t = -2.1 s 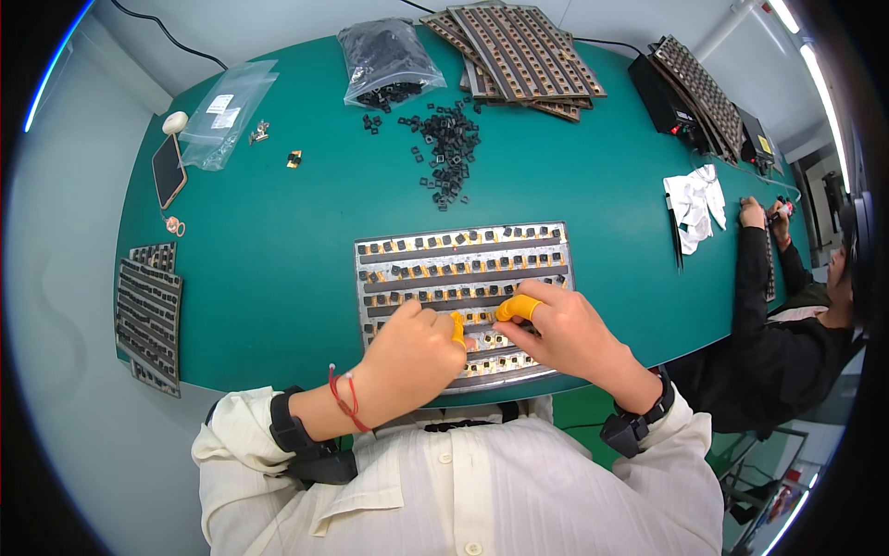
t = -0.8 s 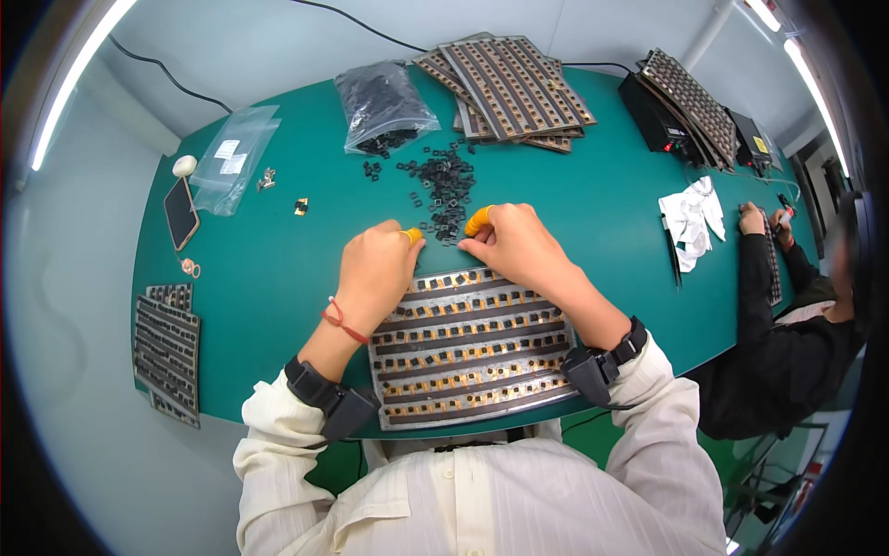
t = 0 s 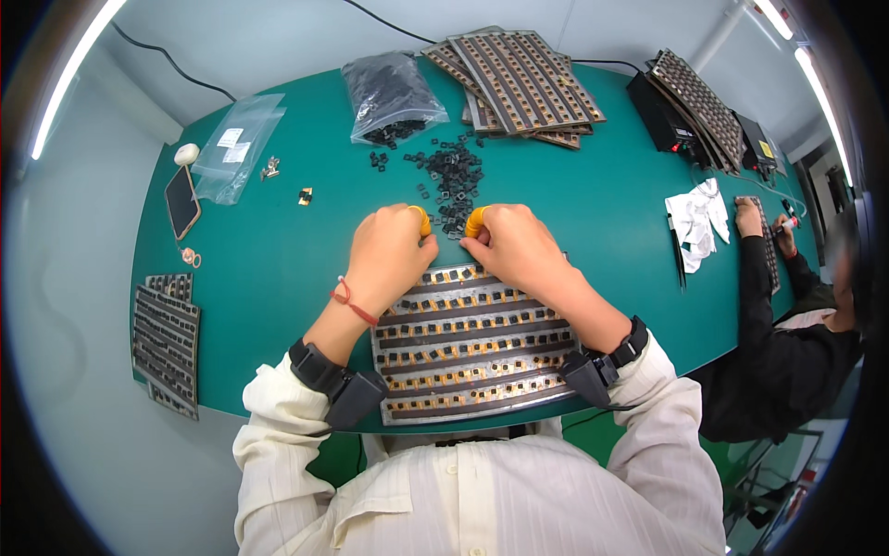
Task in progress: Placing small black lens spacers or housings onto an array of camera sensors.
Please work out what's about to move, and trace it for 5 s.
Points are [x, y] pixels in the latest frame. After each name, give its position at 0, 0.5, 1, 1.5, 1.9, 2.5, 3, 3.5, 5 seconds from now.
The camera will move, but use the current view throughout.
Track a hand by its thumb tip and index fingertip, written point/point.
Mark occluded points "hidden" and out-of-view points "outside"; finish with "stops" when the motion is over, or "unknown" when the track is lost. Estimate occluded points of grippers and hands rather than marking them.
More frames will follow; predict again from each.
small black lens spacer: hidden [422, 258] [422, 258] [422, 258] [424, 253] [425, 249] [424, 250] [389, 354] hidden
small black lens spacer: [465, 238] [474, 258] [484, 347] hidden hidden hidden hidden hidden hidden
small black lens spacer: hidden hidden hidden hidden hidden [456, 242] [478, 233] [466, 238] [562, 362]
left hand: [431, 239]/[416, 234] [478, 350]/[471, 342] [479, 386]/[457, 376] [420, 267]/[424, 247] [423, 257]/[421, 247] [424, 254]/[413, 246] [426, 254]/[417, 244] [388, 360]/[382, 349] [394, 402]/[358, 405]
right hand: [472, 243]/[480, 237] [481, 262]/[489, 252] [490, 353]/[503, 345] [480, 371]/[515, 364] [478, 272]/[490, 257] [458, 247]/[470, 241] [481, 236]/[483, 224] [476, 245]/[479, 234] [565, 372]/[579, 364]

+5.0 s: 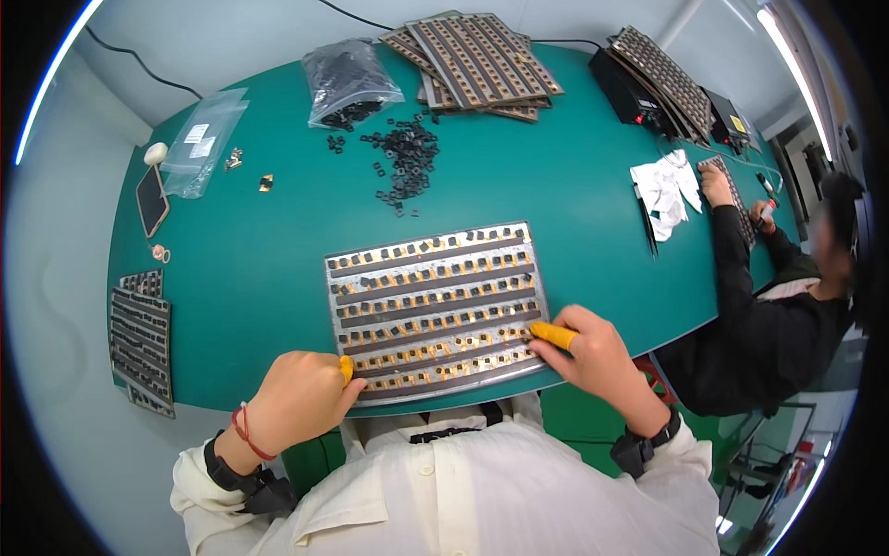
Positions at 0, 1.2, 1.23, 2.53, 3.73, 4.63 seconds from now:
small black lens spacer: [414, 213] [414, 213] [414, 213] [529, 338] hidden hidden
left hand: [361, 386]/[325, 391] [376, 225]/[368, 221] [374, 224]/[366, 220] [374, 399]/[346, 395] [377, 234]/[368, 227] [369, 230]/[367, 218]
right hand: [536, 347]/[550, 339] [474, 242]/[474, 232] [460, 232]/[458, 221] [539, 345]/[543, 331] [449, 233]/[459, 222] [434, 221]/[435, 213]

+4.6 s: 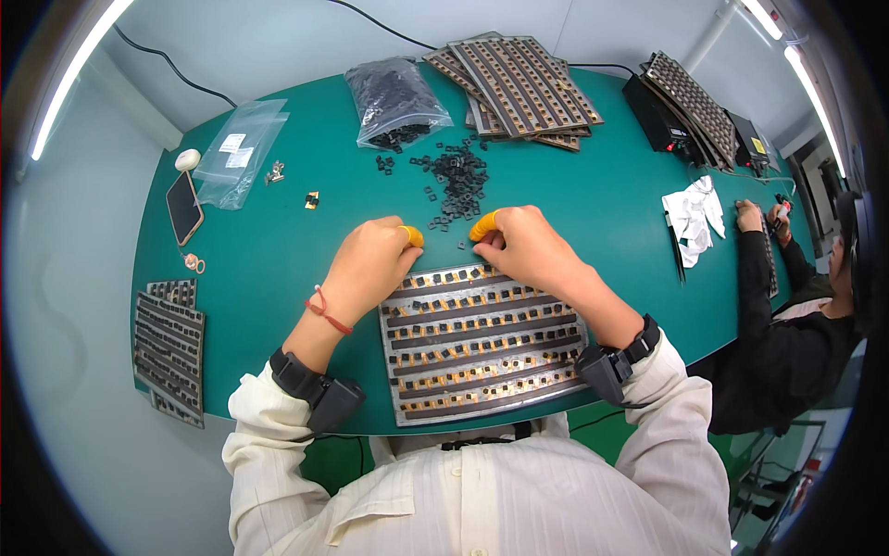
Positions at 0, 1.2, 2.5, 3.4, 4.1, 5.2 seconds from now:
left hand: [415, 252]/[414, 240] [439, 412]/[404, 413] [400, 244]/[398, 232] [404, 269]/[397, 262] [442, 384]/[434, 377] [420, 253]/[414, 229]
right hand: [480, 245]/[481, 237] [559, 364]/[564, 353] [448, 234]/[460, 225] [455, 248]/[471, 236] [478, 246]/[480, 235] [533, 372]/[558, 384]

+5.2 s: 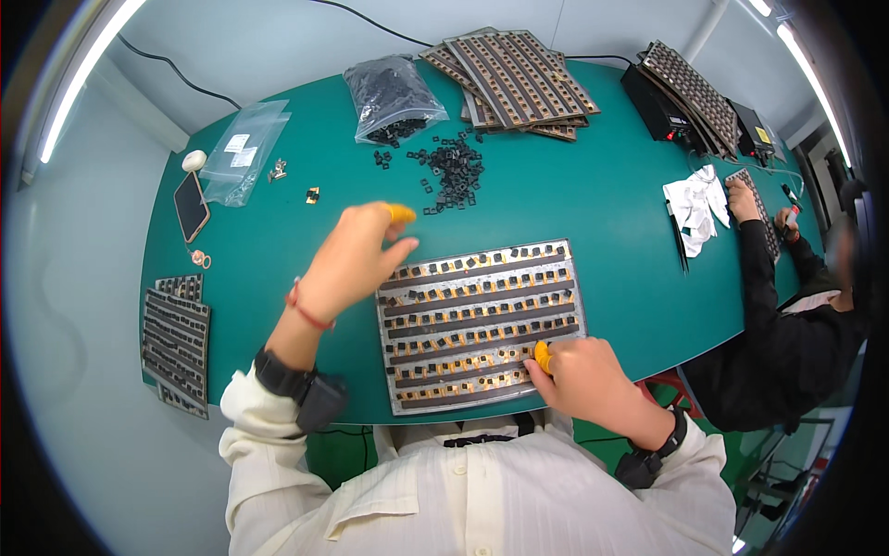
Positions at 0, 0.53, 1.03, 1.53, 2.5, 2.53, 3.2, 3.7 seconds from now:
small black lens spacer: hidden [423, 234] [422, 235] [424, 236] [448, 386] [448, 386] hidden hidden
small black lens spacer: hidden [473, 217] [464, 225] [459, 226] [526, 349] [525, 349] hidden hidden
left hand: [414, 245]/[409, 222] [421, 237]/[413, 234] [418, 238]/[414, 223] [425, 239]/[415, 234] [455, 399]/[434, 390] [456, 401]/[432, 391] [399, 244]/[389, 210] [360, 229]/[350, 201]
right hand: [530, 364]/[556, 376] [480, 224]/[483, 216] [471, 227]/[470, 217] [466, 228]/[467, 216] [533, 357]/[538, 347] [531, 357]/[537, 347] [521, 370]/[553, 360] [696, 121]/[691, 122]

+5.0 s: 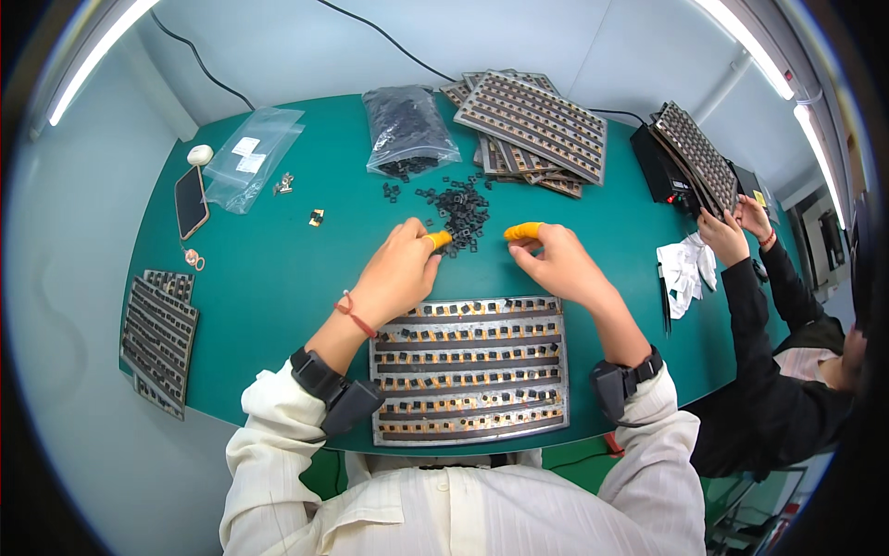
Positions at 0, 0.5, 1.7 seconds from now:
left hand: [435, 258]/[433, 243] [406, 277]/[411, 259] [398, 275]/[398, 262]
right hand: [516, 248]/[514, 231] [475, 260]/[478, 255] [490, 277]/[491, 266]

